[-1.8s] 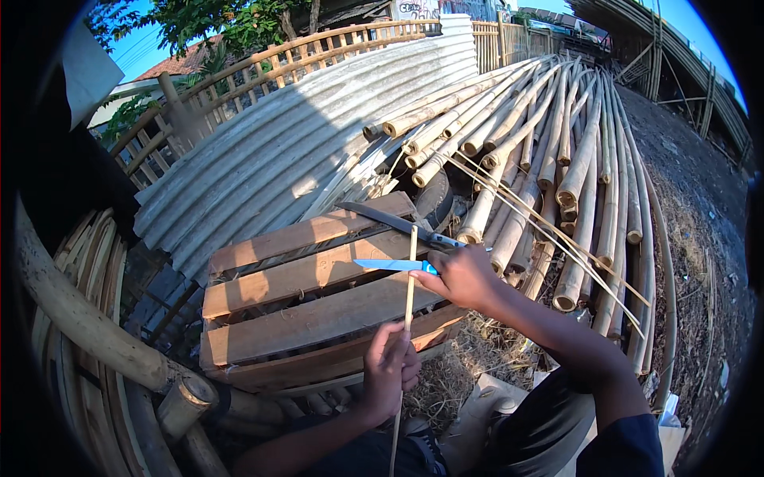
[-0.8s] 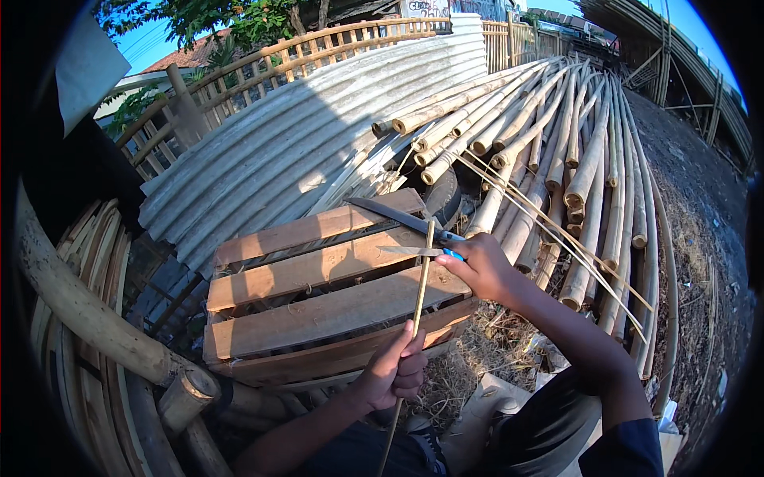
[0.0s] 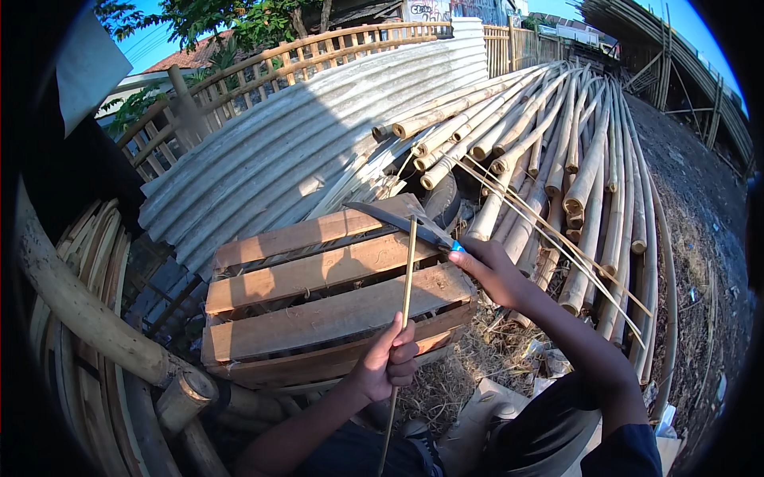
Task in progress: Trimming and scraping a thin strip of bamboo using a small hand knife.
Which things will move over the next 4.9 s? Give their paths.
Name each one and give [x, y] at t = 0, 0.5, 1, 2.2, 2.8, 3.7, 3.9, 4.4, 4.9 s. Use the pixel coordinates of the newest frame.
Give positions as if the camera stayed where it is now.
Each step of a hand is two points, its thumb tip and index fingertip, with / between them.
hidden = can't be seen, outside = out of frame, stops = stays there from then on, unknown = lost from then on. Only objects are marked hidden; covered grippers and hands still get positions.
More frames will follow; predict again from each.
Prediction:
thin bamboo strip: [403, 327] [413, 333] [410, 335] [410, 327] [411, 329] [408, 323] [414, 330] [425, 325] [410, 326]
small knife with blue handle: [450, 243] [424, 281] [436, 240] [431, 248] [416, 297] [426, 268] [420, 290] [433, 271] [438, 250]
left hand: [397, 315]/[398, 345] [408, 330]/[409, 362] [406, 331]/[408, 360] [405, 323]/[405, 353] [413, 328]/[413, 353] [406, 324]/[416, 316] [410, 328]/[423, 320] [418, 327]/[436, 317] [412, 326]/[421, 346]
right hand: [452, 253]/[459, 260] [426, 293]/[444, 284] [429, 261]/[448, 262] [429, 264]/[449, 262] [419, 309]/[439, 296] [420, 289]/[439, 284] [422, 300]/[438, 292] [436, 275]/[448, 279] [435, 260]/[450, 266]

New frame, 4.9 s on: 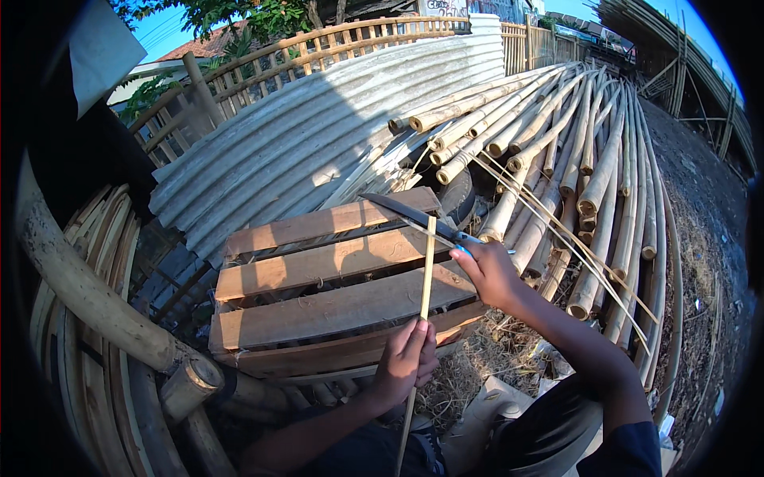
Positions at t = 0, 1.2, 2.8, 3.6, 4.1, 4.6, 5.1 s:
thin bamboo strip: [423, 321] [416, 322] [416, 318] [435, 332] [429, 328] [425, 324] [414, 316]
small knife with blue handle: [452, 246] [444, 252] [446, 258] [460, 243] [455, 262] [451, 251] [450, 287]
left hand: [424, 321]/[432, 342] [416, 319]/[417, 342] [411, 315]/[415, 345] [430, 333]/[430, 362] [426, 325]/[429, 354] [420, 324]/[423, 351] [416, 317]/[418, 339]
right hand: [449, 255]/[463, 262] [441, 265]/[456, 266] [437, 284]/[459, 279] [454, 259]/[464, 266] [449, 288]/[469, 280] [439, 279]/[461, 272] [451, 299]/[474, 290]

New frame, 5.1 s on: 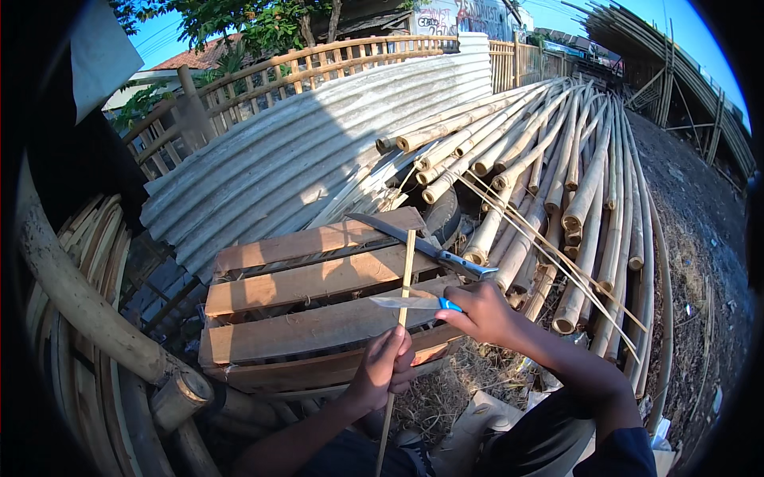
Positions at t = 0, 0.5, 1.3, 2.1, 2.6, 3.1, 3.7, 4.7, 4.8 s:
thin bamboo strip: [400, 330] [406, 334] [410, 340] [420, 343] [407, 335] [407, 334] [397, 327] [412, 334] [417, 335]
small knife with blue handle: [434, 303] [450, 237] [420, 303] [450, 251] [450, 271] [431, 292] [400, 311] [440, 296] [427, 314]
left hand: [401, 331]/[404, 353] [411, 339]/[408, 355] [411, 346]/[413, 361] [417, 343]/[418, 373] [401, 323]/[407, 351] [404, 327]/[407, 356] [403, 323]/[402, 329] [406, 328]/[407, 356] [410, 332]/[409, 361]
right hand: [436, 314]/[458, 305] [441, 258]/[466, 263] [424, 290]/[453, 288] [434, 292]/[451, 289] [452, 277]/[462, 286] [428, 307]/[446, 305] [400, 321]/[426, 305] [441, 303]/[459, 308] [426, 327]/[442, 323]

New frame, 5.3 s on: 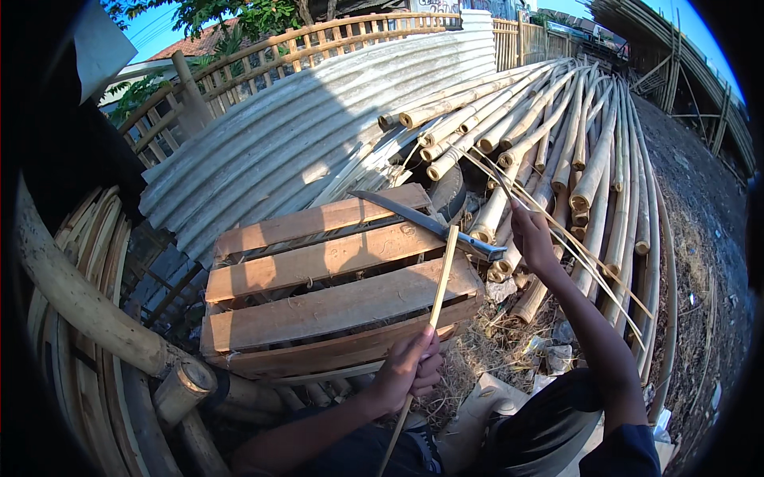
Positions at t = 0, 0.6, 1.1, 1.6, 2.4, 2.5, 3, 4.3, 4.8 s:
thin bamboo strip: [432, 327] [408, 326] [409, 331] [415, 334] [429, 332] [422, 329] [417, 328] stops
small knife with blue handle: [511, 198] [452, 245] [462, 249] [435, 268] [447, 253] [472, 228] [444, 249] [442, 240] [452, 243]
left hand: [425, 330]/[424, 362] [412, 329]/[415, 343] [408, 319]/[415, 342] [412, 330]/[420, 354] [433, 338]/[436, 352] [420, 328]/[433, 345] [417, 332]/[422, 319] [421, 333]/[429, 321] [415, 327]/[424, 320]
right hand: [507, 201]/[513, 233] [441, 263]/[462, 272] [461, 255]/[479, 272] [442, 262]/[465, 266] [451, 252]/[474, 263] [466, 237]/[486, 253] [432, 276]/[455, 277] [434, 262]/[455, 260] [442, 267]/[463, 266]

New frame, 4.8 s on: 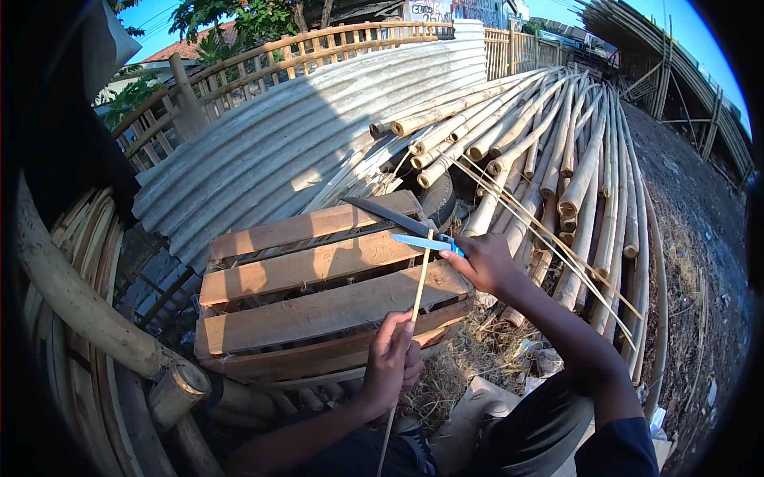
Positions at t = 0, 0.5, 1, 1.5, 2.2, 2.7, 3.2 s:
small knife with blue handle: [446, 247] [500, 199] [447, 254] [422, 291] [438, 243] [429, 262] [417, 278]
left hand: [412, 327]/[420, 321] [407, 324]/[415, 318] [415, 328]/[422, 319] [409, 328]/[413, 316] [403, 321]/[407, 303] [408, 326]/[409, 310] [404, 329]/[407, 316]
right hand: [437, 270]/[457, 269] [494, 207]/[505, 228] [449, 254]/[460, 263] [426, 286]/[447, 285] [442, 248]/[460, 275] [416, 286]/[435, 286] [407, 301]/[423, 298]

